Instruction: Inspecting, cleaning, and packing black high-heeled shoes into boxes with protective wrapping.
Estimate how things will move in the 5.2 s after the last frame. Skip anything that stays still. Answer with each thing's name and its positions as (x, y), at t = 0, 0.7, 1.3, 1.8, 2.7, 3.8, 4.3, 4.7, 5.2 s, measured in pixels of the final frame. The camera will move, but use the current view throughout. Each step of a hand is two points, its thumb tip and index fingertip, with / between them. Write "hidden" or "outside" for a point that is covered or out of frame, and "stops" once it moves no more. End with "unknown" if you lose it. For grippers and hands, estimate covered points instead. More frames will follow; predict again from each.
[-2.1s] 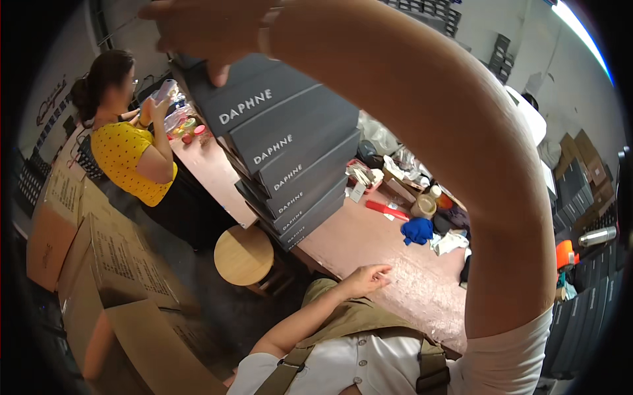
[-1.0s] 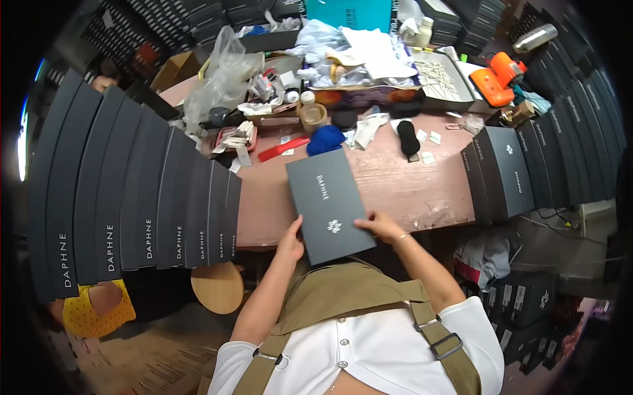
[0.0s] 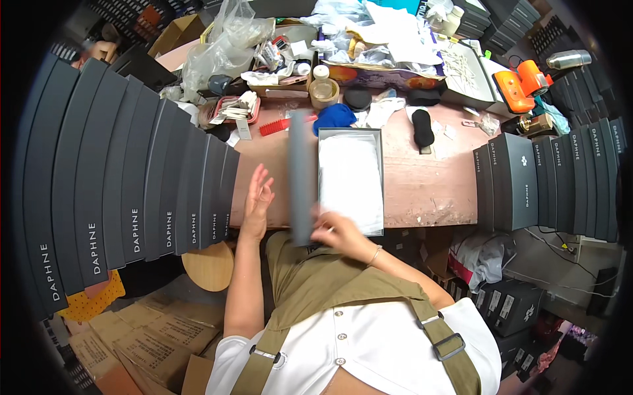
dark gray shoebox lid: (300, 178) (261, 195) stops
dark gray shoebox base: (350, 183) (350, 183) (350, 183) (350, 183) (350, 183) (346, 179) (334, 181) stops
white foam wrapping sheet: (350, 183) (400, 181) (370, 183) (343, 180) (310, 182) (351, 171) (328, 176) stops
white shoe dust bag: hidden hidden hidden hidden (341, 178) (344, 190) (336, 186) (383, 177) (367, 182)
white shoe dust bag: hidden (351, 172) (430, 151) (413, 183) stops
left hand: (266, 185)/(262, 168) (362, 224)/(359, 200) (350, 217)/(354, 207) (286, 209)/(273, 195) (261, 193)/(254, 190) (321, 181)/(316, 167) (335, 183)/(334, 165) (360, 172)/(356, 162) (310, 183)/(328, 176)
right hand: (315, 246)/(315, 209) (376, 246)/(371, 242) (438, 156)/(431, 126) (316, 213)/(307, 184) (341, 197)/(352, 169) (386, 181)/(384, 178) (350, 196)/(356, 177) (394, 191)/(394, 163) (355, 204)/(336, 194)

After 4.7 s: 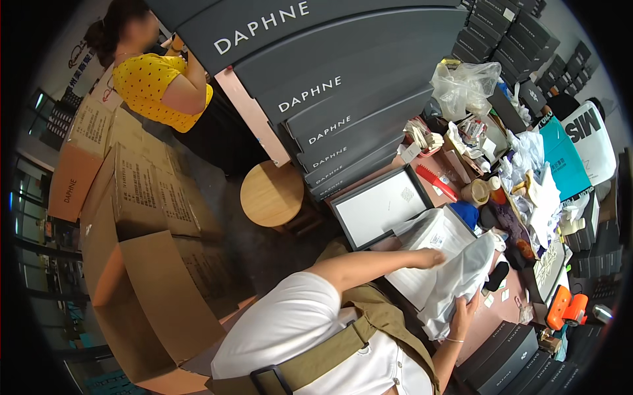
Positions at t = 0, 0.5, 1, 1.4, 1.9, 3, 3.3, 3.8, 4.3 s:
white shoe dust bag: (460, 281) (458, 276) (441, 279) (428, 279) (375, 281) (394, 192) stops
black high-heeled shoe: hidden hidden hidden hidden hidden (431, 261) (401, 227) (421, 256) (402, 261)
white shoe support stick: hidden hidden hidden hidden hidden (440, 288) (412, 281) hidden hidden
crumpled tissue stuffing: hidden hidden hidden hidden hidden (434, 242) (403, 213) (425, 244) (404, 249)
left hand: (448, 264)/(446, 254) (423, 238)/(434, 246) (411, 223)/(424, 232) (401, 232)/(415, 238) (348, 274)/(368, 246) (409, 251)/(419, 243) (398, 215)/(407, 228) (417, 229)/(430, 255) (397, 243)/(409, 254)
right hand: (459, 296)/(473, 279) (441, 281)/(443, 265) (478, 292)/(473, 278) (466, 302)/(473, 283) (430, 293)/(420, 281) (440, 305)/(444, 290) (425, 294)/(419, 283) (544, 280)/(546, 281) (410, 250)/(413, 253)

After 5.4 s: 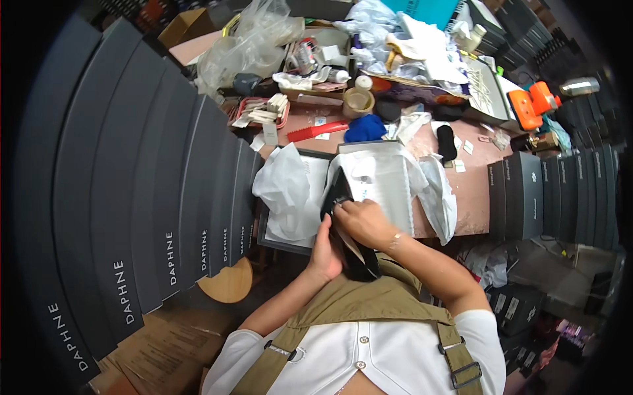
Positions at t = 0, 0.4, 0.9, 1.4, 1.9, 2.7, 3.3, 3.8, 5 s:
black high-heeled shoe: (348, 227) (334, 227) (330, 234) (328, 252) (336, 244) (344, 246) (340, 238) (342, 229) (351, 242)
white toe insert: (339, 209) (368, 208) (372, 223) (372, 223) (372, 223) (372, 223) (368, 207) hidden hidden
left hand: (326, 215)/(347, 212) (307, 216)/(334, 210) (302, 218)/(327, 215) (305, 203)/(319, 208) (313, 194)/(329, 199) (319, 193)/(339, 201) (310, 193)/(333, 190) (310, 199)/(343, 205) (345, 227)/(337, 207)
right hand: (344, 221)/(343, 215) (372, 213)/(370, 200) (306, 222)/(311, 211) (322, 254)/(317, 249) (323, 219)/(329, 216) (325, 240)/(325, 228) (364, 209)/(365, 200) (367, 235)/(372, 233) (344, 210)/(339, 177)

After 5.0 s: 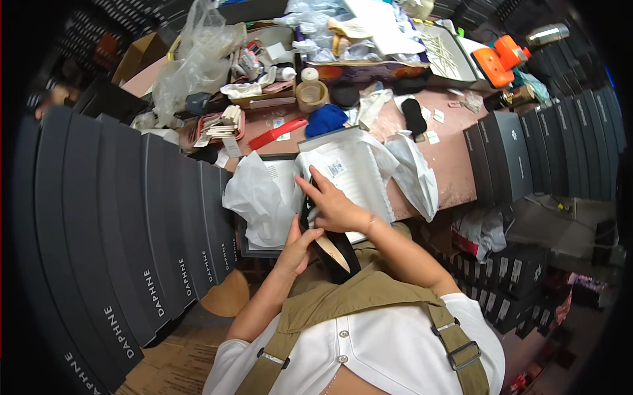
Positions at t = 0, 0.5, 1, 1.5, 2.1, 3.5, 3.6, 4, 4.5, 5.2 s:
white shoe dust bag: (412, 174) (412, 174) (412, 174) (412, 174) (412, 174) (412, 174) (412, 174) (412, 174) (411, 176) (343, 190)
black high-heeled shoe: (328, 240) (321, 232) (331, 232) (316, 204) (314, 219) (330, 210) (317, 235) (278, 215) (263, 179) (263, 179)
crumpled tissue stuffing: hidden (337, 221) (325, 217) (316, 189) hidden hidden hidden (263, 205) (253, 170) (253, 170)
black oval shoe sponge: (413, 117) (413, 117) (413, 117) (413, 117) (413, 117) (335, 201) (328, 208) (355, 155) (375, 113) (375, 126)
left hand: (318, 227)/(309, 207) (304, 217)/(306, 208) (324, 232)/(320, 207) (307, 224)/(297, 194) (287, 223)/(312, 216) (309, 196)/(322, 193) (306, 199)/(320, 202) (273, 205)/(288, 200) (293, 229)/(320, 244) (316, 210)/(331, 202)
right hand: (316, 209)/(303, 178) (345, 232)/(342, 216) (327, 224)/(325, 180) (318, 217)/(343, 158) (329, 230)/(318, 210) (332, 216)/(326, 208) (336, 239)/(326, 238) (355, 237)/(340, 233) (418, 194)/(426, 172) (384, 247)/(383, 231)

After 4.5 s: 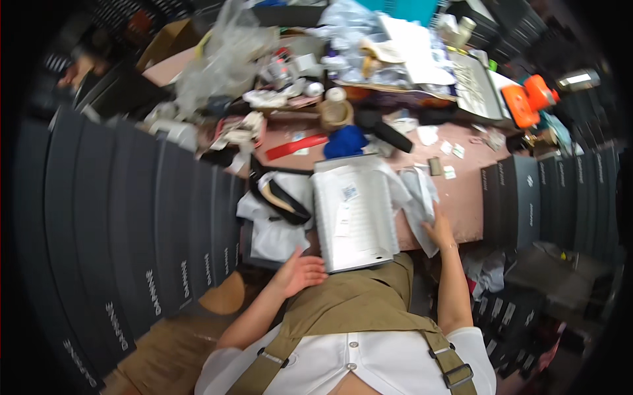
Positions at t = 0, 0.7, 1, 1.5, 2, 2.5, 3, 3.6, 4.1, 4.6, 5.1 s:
white shoe dust bag: (420, 205) (349, 216) (350, 269) (348, 209) (352, 191) (360, 204) (372, 194) stops
black high-heeled shoe: hidden (328, 159) (390, 263) (428, 225) (407, 212) (408, 185) (366, 198) (366, 206) (341, 242) (321, 238) (321, 249)
white shoe support stick: hidden hidden hidden (438, 218) (418, 205) (421, 195) (371, 214) hidden hidden hidden hidden
white shoe support stick: hidden hidden hidden (438, 218) (418, 205) (421, 195) (371, 214) hidden hidden hidden hidden
crumpled tissue stuffing: hidden hidden hidden hidden hidden (396, 168) (370, 189) (367, 185) (330, 222) (329, 236) (347, 204)
white toe insert: hidden hidden hidden hidden hidden hidden hidden (362, 182) (337, 199) (313, 216) (316, 224)
black oval shoe sponge: (393, 137) (390, 153) stops
left hand: (296, 245)/(321, 263) (320, 232)/(337, 225) (325, 265)/(328, 258) (257, 205)/(265, 204) (350, 229)/(349, 226) (353, 247)/(360, 232) (345, 198)/(359, 188) (344, 184)/(375, 193) (319, 226)/(346, 224) (291, 222)/(317, 215) (296, 225)/(324, 222)
right hand: (424, 224)/(435, 203) (382, 278)/(383, 262) (387, 286)/(382, 246) (471, 223)/(456, 220) (459, 218)/(444, 217) (436, 223)/(444, 205) (371, 233)/(370, 230) (425, 133)/(432, 115) (337, 222)/(344, 219) (347, 252)/(352, 249) (316, 250)/(317, 228)

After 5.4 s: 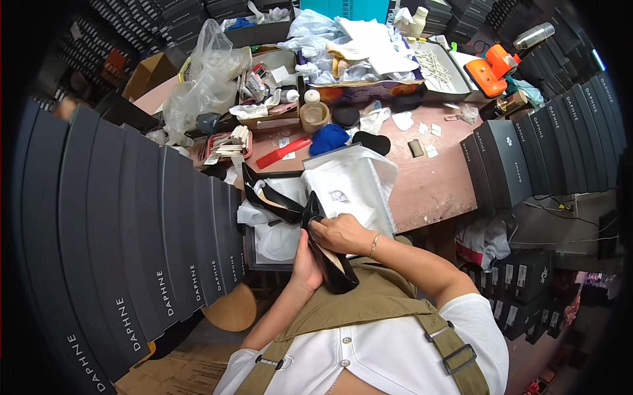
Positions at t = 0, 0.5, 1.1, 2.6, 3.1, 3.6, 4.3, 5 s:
black high-heeled shoe: (326, 247) (314, 235) (325, 256) (328, 253) (323, 239) (320, 236) (317, 243) (329, 249)
white toe insert: (316, 223) (335, 168) (335, 168) (335, 168) (331, 172) (317, 233) (308, 229) hidden
left hand: (301, 228)/(327, 224) (290, 223)/(316, 216) (290, 203)/(289, 196) (296, 217)/(309, 209) (295, 228)/(323, 224) (289, 221)/(318, 214) (288, 229)/(320, 225) (309, 234)/(323, 227)
right hand: (319, 239)/(320, 228) (318, 236)/(314, 218) (296, 248)/(292, 242) (342, 271)/(325, 264) (337, 172)/(343, 162) (326, 249)/(327, 246) (342, 188)/(340, 177) (314, 226)/(297, 199)

